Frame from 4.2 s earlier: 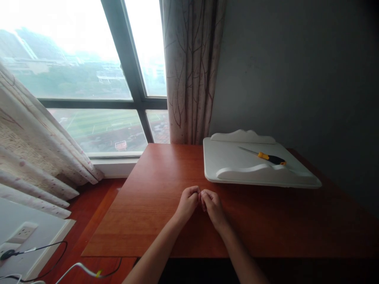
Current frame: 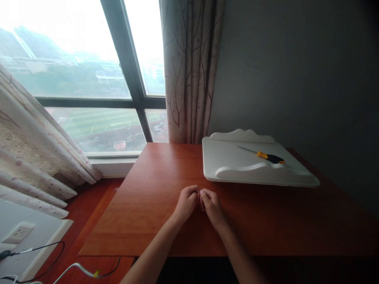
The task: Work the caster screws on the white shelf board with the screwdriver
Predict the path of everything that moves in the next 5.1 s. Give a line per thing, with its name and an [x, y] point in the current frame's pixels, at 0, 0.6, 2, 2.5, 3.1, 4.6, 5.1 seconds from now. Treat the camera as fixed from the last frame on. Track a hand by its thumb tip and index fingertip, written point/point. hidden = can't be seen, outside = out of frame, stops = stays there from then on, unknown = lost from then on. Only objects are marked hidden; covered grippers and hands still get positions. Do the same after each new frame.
left hand: [196, 197]/[197, 200] [196, 197]/[197, 200] [197, 197]/[197, 200] [197, 197]/[197, 200] [197, 197]/[197, 200] [204, 165]/[204, 160] [204, 163]/[205, 157]

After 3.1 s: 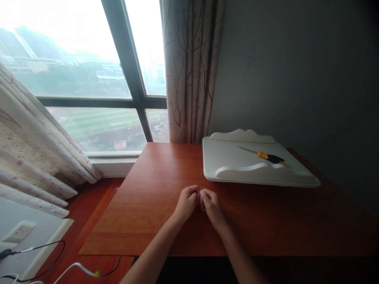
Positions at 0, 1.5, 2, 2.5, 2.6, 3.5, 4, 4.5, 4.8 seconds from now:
white shelf board with casters: [254, 161] [254, 160] [250, 161] [234, 166] [230, 168] [211, 182] [208, 184] stops
yellow and black screwdriver: [265, 156] [265, 156] [265, 156] [265, 156] [265, 156] [265, 156] [265, 156] [227, 174] [230, 174]
left hand: [197, 197]/[197, 200] [205, 165]/[204, 160] [204, 163]/[205, 157] [184, 166]/[185, 159] [180, 168]/[182, 161] [151, 188]/[152, 179] [144, 193]/[145, 182] stops

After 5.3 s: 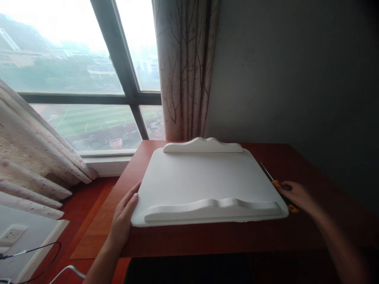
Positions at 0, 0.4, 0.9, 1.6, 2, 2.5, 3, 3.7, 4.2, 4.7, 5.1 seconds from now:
white shelf board with casters: [205, 181] [205, 181] [205, 181] [207, 179] [209, 153] [203, 174] [201, 174] [198, 172] stops
yellow and black screwdriver: [278, 187] [284, 195] [277, 200] [277, 200] [277, 200] [277, 200] [277, 200] [277, 200] [276, 201] [278, 196] [282, 190]
left hand: [139, 193]/[141, 182] [139, 193]/[141, 182] [140, 193]/[141, 182] [153, 175]/[152, 179] [122, 151]/[123, 146] [137, 167]/[141, 155] [139, 172]/[146, 163] [129, 169]/[126, 161] [135, 205]/[133, 195] [215, 230]/[224, 224] [214, 216]/[222, 218]
right hand: [275, 186]/[278, 188] [278, 195]/[273, 194] [275, 186]/[274, 188] [261, 172]/[258, 176] unknown

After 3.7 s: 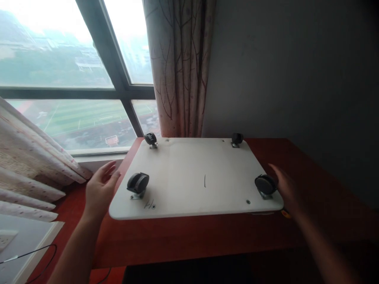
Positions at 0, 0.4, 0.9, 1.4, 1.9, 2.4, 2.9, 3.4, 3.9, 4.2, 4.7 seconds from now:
yellow and black screwdriver: [284, 211] [282, 205] [287, 202] [295, 199] [310, 192] [299, 186] [283, 182] [288, 184] [291, 183] [294, 185] [298, 184]
left hand: [120, 170]/[117, 162] [125, 213]/[121, 203] [214, 235]/[224, 227] [213, 220]/[222, 221] [214, 217]/[223, 218] [213, 216]/[222, 217] [213, 217]/[221, 218] [255, 225]/[243, 197] [254, 217]/[246, 195] [255, 217]/[249, 197] [251, 210]/[248, 197]
right hand: [271, 178]/[268, 164] [280, 202]/[278, 192] unknown

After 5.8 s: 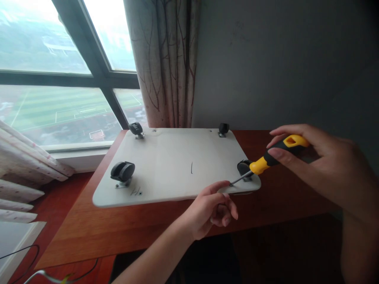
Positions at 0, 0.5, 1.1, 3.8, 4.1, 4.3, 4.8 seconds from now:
yellow and black screwdriver: [263, 163] [266, 164] [267, 167] hidden [273, 172] [269, 173] [265, 173]
left hand: [231, 197]/[232, 184] [232, 197]/[232, 184] [231, 191]/[235, 187] [187, 218]/[183, 226] [189, 216]/[187, 219] [192, 215]/[192, 214] [196, 198]/[199, 202]
right hand: [271, 151]/[273, 136] [279, 150]/[274, 133] [280, 159]/[276, 136] unknown

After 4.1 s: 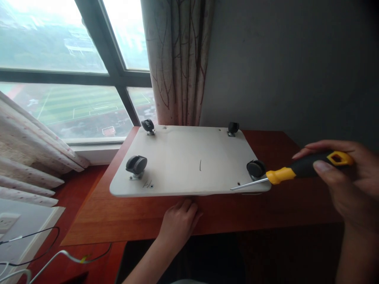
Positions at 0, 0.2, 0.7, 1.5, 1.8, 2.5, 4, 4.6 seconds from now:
yellow and black screwdriver: [287, 174] [282, 174] [278, 174] [230, 161] [242, 120] [239, 109] [232, 105] [232, 106]
left hand: [196, 212]/[194, 215] [199, 211]/[199, 211] [204, 195]/[206, 199] [161, 200]/[165, 196] [163, 204]/[169, 200] [182, 180]/[188, 174] [189, 162]/[185, 171] [189, 163]/[185, 172]
right hand: [310, 160]/[308, 149] [304, 161]/[302, 150] [299, 160]/[299, 149] [246, 151]/[248, 138] [254, 107]/[256, 101] [246, 95]/[249, 93] [232, 94]/[232, 91] [234, 97]/[231, 87]

